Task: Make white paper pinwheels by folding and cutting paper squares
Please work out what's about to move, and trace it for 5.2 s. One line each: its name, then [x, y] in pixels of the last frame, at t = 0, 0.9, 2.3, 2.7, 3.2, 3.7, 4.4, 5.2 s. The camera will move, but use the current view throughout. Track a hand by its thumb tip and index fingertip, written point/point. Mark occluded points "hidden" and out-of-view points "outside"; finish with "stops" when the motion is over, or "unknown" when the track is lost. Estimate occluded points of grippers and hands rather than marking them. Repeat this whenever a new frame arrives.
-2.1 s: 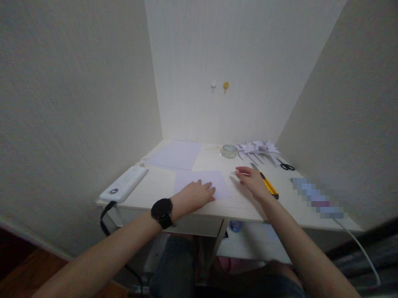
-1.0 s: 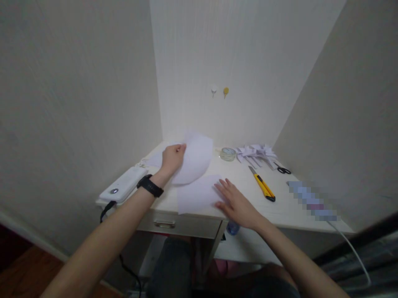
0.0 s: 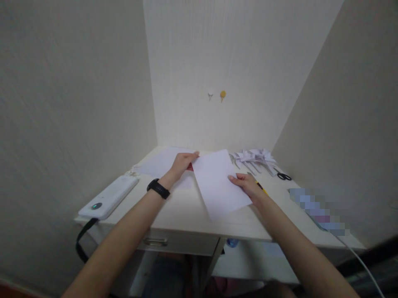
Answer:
white paper sheet: [220, 183] [225, 185] [219, 185] [209, 185] [220, 193] [223, 189] [222, 175] [217, 153]
left hand: [199, 152]/[200, 160] [198, 171]/[199, 167] [198, 163]/[194, 165] [205, 168]/[199, 170] [220, 174]/[217, 174] [219, 175]/[220, 169] [215, 168]/[214, 162] [217, 137]/[218, 132]
right hand: [228, 178]/[227, 181] [230, 183]/[226, 176] [229, 182]/[223, 174] [223, 193]/[215, 175] [216, 170]/[219, 164] [223, 164]/[227, 163] [221, 152]/[222, 155] [218, 131]/[219, 133]

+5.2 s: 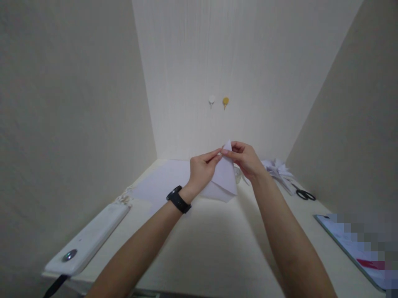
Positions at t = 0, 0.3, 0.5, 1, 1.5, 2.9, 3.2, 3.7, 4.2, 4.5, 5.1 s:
white paper sheet: [223, 175] [226, 177] [221, 173] [221, 170] [221, 171] [221, 173] [220, 175] [223, 173] [229, 188] [228, 183] [228, 179]
left hand: [221, 156]/[222, 149] [224, 155]/[228, 149] [221, 156]/[227, 151] [218, 156]/[226, 150] [218, 157]/[225, 151] [218, 158]/[225, 153] [217, 155]/[222, 150] [220, 156]/[223, 152] [230, 160]/[227, 161] [225, 154]/[223, 158] [223, 152]/[221, 155]
right hand: [222, 150]/[223, 150] [230, 144]/[231, 144] [229, 144]/[230, 145] [230, 141]/[231, 141] [231, 141]/[231, 141] [231, 139]/[232, 140] [225, 142]/[227, 146] [226, 143]/[230, 146] [226, 144]/[228, 148] [222, 147]/[224, 155] [221, 150]/[224, 157]

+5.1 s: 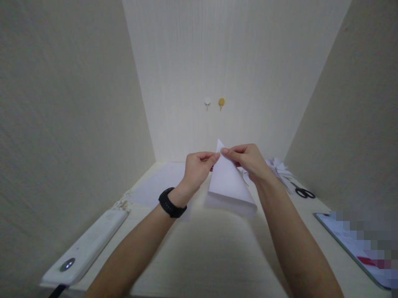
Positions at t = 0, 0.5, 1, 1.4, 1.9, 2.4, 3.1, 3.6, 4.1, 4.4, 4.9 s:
white paper sheet: [228, 181] [226, 179] [224, 183] [213, 178] [209, 175] [206, 171] [194, 164] [215, 182] [206, 178] [189, 167] [216, 174]
left hand: [222, 154]/[221, 157] [220, 154]/[217, 157] [213, 147]/[212, 153] [203, 140]/[204, 146] [198, 135]/[198, 143] [190, 130]/[191, 136] [166, 126]/[168, 132] [213, 143]/[211, 153] [200, 137]/[200, 143] [173, 125]/[172, 130] [204, 138]/[205, 144]
right hand: [220, 152]/[224, 159] [219, 154]/[224, 161] [214, 158]/[221, 167] [212, 162]/[219, 171] [215, 165]/[221, 173] [216, 162]/[218, 166] [234, 155]/[233, 157] [213, 160]/[213, 162] [215, 166]/[214, 167] [222, 176]/[220, 177] [220, 161]/[220, 165]

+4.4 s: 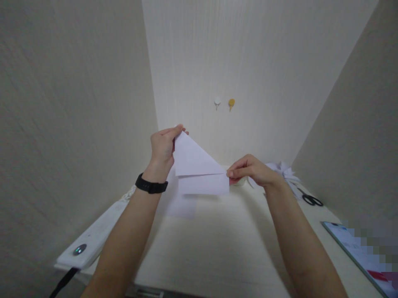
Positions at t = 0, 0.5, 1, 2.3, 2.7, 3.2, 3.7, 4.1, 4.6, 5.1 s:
white paper sheet: [198, 166] [223, 175] [232, 196] [236, 198] [234, 196] [231, 192] [244, 189] [249, 191] [246, 194] [236, 194]
left hand: [185, 125]/[183, 130] [214, 139]/[214, 145] [220, 180]/[221, 184] [227, 184]/[227, 184] [222, 183]/[218, 186] [215, 178]/[212, 181] [212, 178]/[213, 179] [201, 176]/[202, 176] [234, 182]/[230, 188] [224, 183]/[220, 186]
right hand: [229, 177]/[227, 177] [227, 162]/[227, 166] [231, 179]/[228, 183] [233, 179]/[233, 185] [236, 180]/[238, 187] [242, 173]/[234, 161] [246, 174]/[245, 179] [252, 176]/[252, 180] [240, 179]/[237, 183] [252, 181]/[252, 187]

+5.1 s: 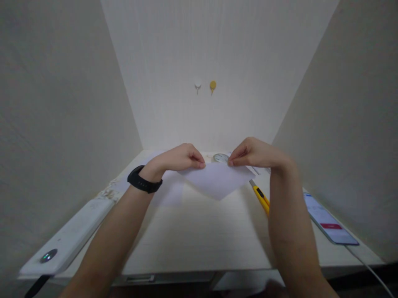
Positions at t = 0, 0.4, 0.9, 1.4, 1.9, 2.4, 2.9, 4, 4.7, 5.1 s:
white paper sheet: [218, 178] [215, 126] [212, 162] [208, 182] [208, 182] [211, 182] [211, 184] [190, 190] [200, 185] [201, 179]
left hand: [205, 169]/[202, 172] [199, 138]/[197, 140] [208, 168]/[207, 173] [193, 174]/[192, 176] [193, 177]/[193, 175] [192, 180]/[194, 176] [189, 174]/[192, 167] [197, 178]/[197, 180] [204, 182]/[204, 181] [204, 180]/[206, 180]
right hand: [232, 164]/[233, 170] [262, 118]/[263, 116] [209, 164]/[212, 159] [211, 175]/[212, 175] [212, 182]/[211, 174] [214, 182]/[212, 174] [214, 180]/[211, 173] [204, 194]/[199, 176] [207, 176]/[205, 169] [208, 180]/[207, 176]

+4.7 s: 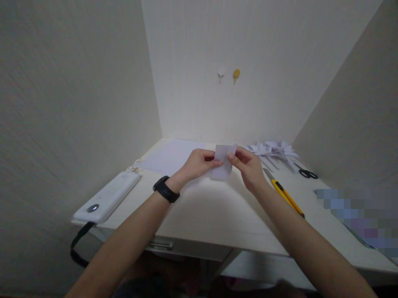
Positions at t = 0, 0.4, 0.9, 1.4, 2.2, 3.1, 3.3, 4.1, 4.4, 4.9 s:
white paper sheet: [219, 165] [220, 159] [221, 160] [221, 159] [216, 178] [214, 179] [213, 178] [213, 175] stops
left hand: [222, 163]/[223, 163] [223, 161]/[225, 161] [222, 160]/[225, 159] [223, 160]/[225, 160] [227, 168]/[225, 164] [225, 169]/[223, 164] [224, 168]/[221, 164] [219, 162]/[215, 165] [216, 164]/[212, 165] [213, 162]/[211, 166]
right hand: [228, 155]/[225, 150] [228, 159]/[227, 156] [231, 157]/[228, 155] [231, 158]/[229, 157] [227, 155]/[229, 166] [224, 158]/[226, 166] [222, 160]/[225, 168] [220, 166]/[222, 170] stops

